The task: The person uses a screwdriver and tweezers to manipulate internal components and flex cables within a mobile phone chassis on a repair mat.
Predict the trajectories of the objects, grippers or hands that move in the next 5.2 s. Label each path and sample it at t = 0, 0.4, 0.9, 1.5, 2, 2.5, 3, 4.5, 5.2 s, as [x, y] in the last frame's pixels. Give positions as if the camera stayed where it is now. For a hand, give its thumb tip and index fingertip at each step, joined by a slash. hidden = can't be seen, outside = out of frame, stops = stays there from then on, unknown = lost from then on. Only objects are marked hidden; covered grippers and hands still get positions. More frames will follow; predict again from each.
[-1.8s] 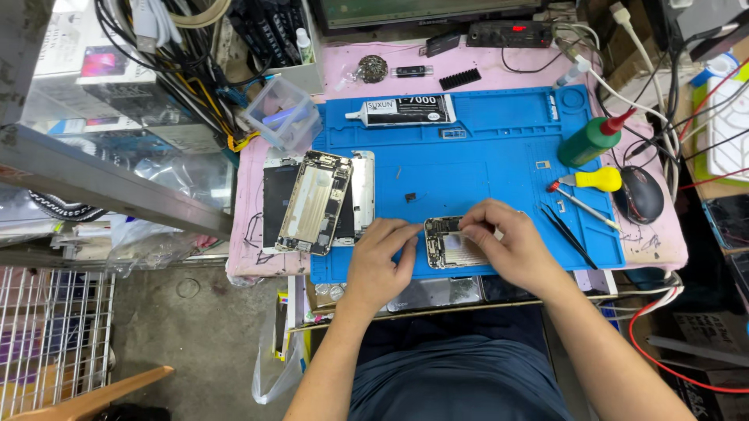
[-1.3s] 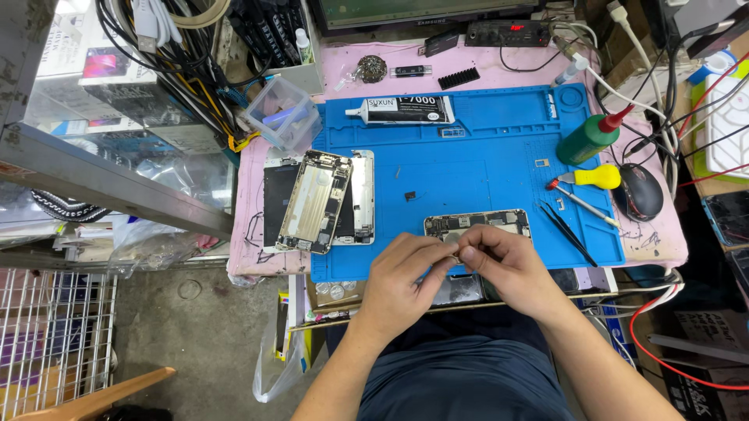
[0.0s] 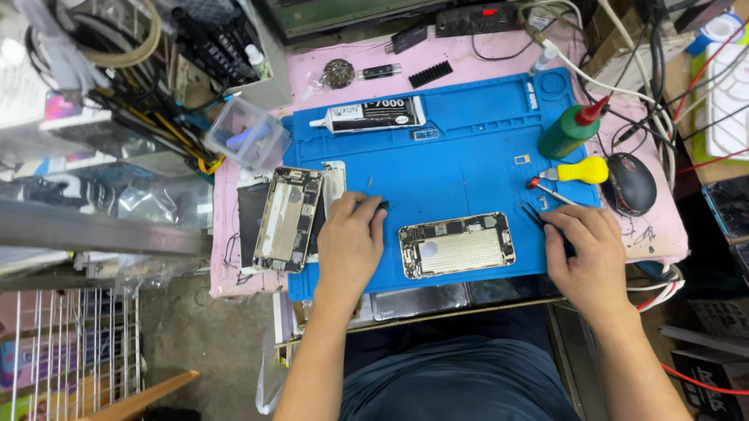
small black phone component: [384, 206] [387, 213] [391, 223] [392, 224] [397, 236] [407, 245] hidden hidden hidden
left hand: [383, 214]/[380, 206] [375, 218]/[374, 213] [387, 229]/[386, 215] [386, 241]/[388, 222] [391, 253]/[395, 236] [401, 262]/[395, 247] [382, 249]/[379, 242] [382, 252]/[382, 243] [384, 281]/[388, 272]
right hand: [550, 228]/[546, 217] [544, 229]/[545, 215] [539, 225]/[542, 209] [542, 223]/[545, 206] [505, 236]/[502, 221] [416, 249]/[411, 241] [445, 232]/[443, 218] [406, 267]/[403, 260] [406, 265]/[409, 256]

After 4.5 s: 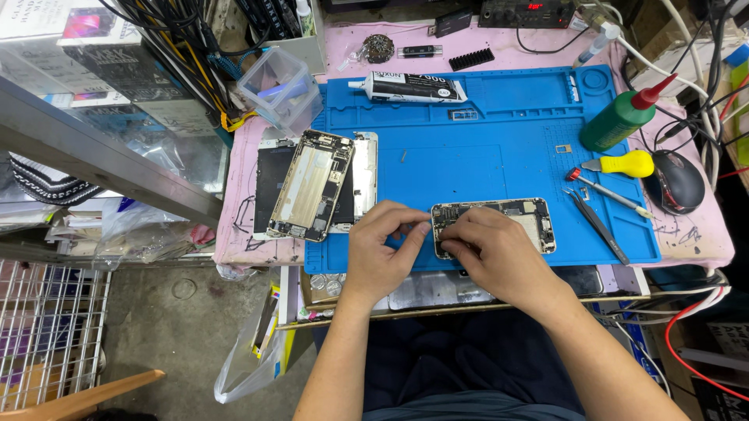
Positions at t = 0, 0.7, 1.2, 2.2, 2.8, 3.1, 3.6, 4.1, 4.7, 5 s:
left hand: [425, 225]/[428, 215] [423, 258]/[432, 245] [420, 270]/[436, 252] [419, 273]/[439, 257] [420, 274]/[438, 251] [418, 270]/[440, 253] [421, 271]/[442, 255] stops
right hand: [447, 246]/[445, 238] [445, 245]/[449, 236] [461, 241]/[458, 225] [475, 254]/[445, 244] [486, 248]/[452, 237] [481, 247]/[454, 234] [477, 248]/[464, 231] [469, 252]/[460, 238] [473, 255]/[469, 247] [476, 256]/[472, 249]

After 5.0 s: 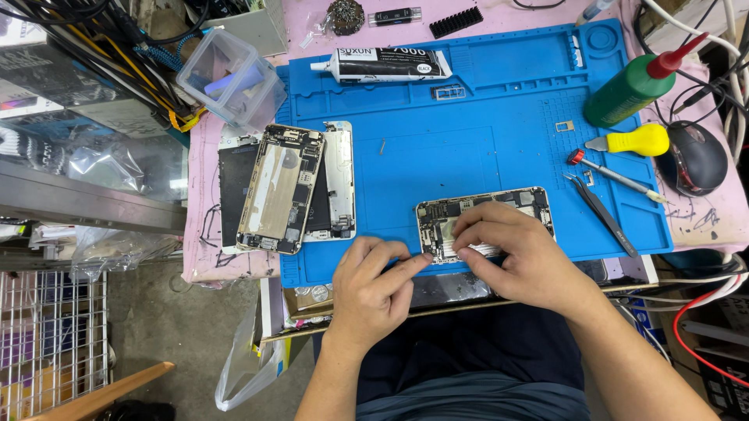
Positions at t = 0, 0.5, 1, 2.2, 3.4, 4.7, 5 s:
red-capped precision screwdriver: [618, 178] [618, 178] [618, 178] [618, 178] [618, 178] [591, 155] [595, 156]
right hand: [463, 255]/[459, 249] [469, 246]/[465, 240] [461, 252]/[451, 236] [439, 237]/[444, 229] [623, 227]/[639, 213] [586, 161]/[622, 136] [592, 162]/[633, 138]

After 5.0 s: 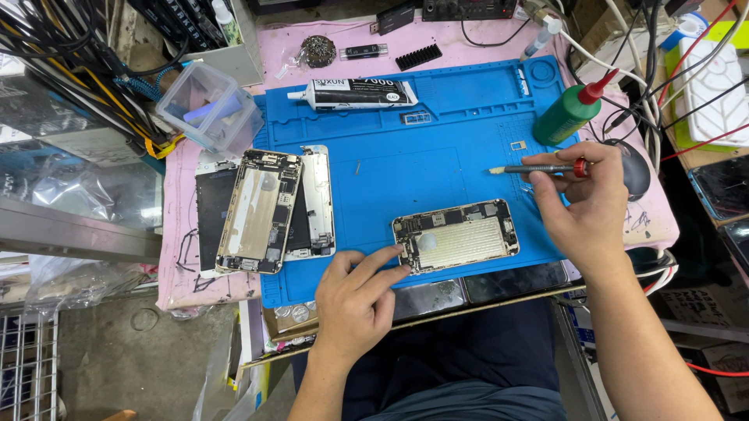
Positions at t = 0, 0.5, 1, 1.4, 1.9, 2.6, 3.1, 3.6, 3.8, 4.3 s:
red-capped precision screwdriver: [541, 170] [477, 249] [474, 254] [473, 256] [473, 257] [470, 263] [468, 266] stops
left hand: [386, 284]/[404, 270] [409, 284]/[400, 270] stops
right hand: [539, 174]/[569, 153] [473, 256]/[490, 233] [472, 262]/[489, 239] [471, 264]/[488, 240] [471, 265]/[488, 241] [472, 272]/[487, 245] [469, 275]/[485, 252] stops

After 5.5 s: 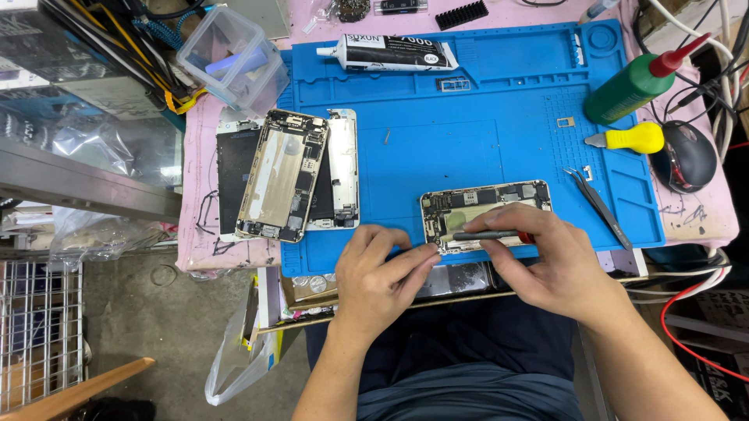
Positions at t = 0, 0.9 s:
right hand: [486, 246]/[497, 218] [455, 259]/[455, 232]

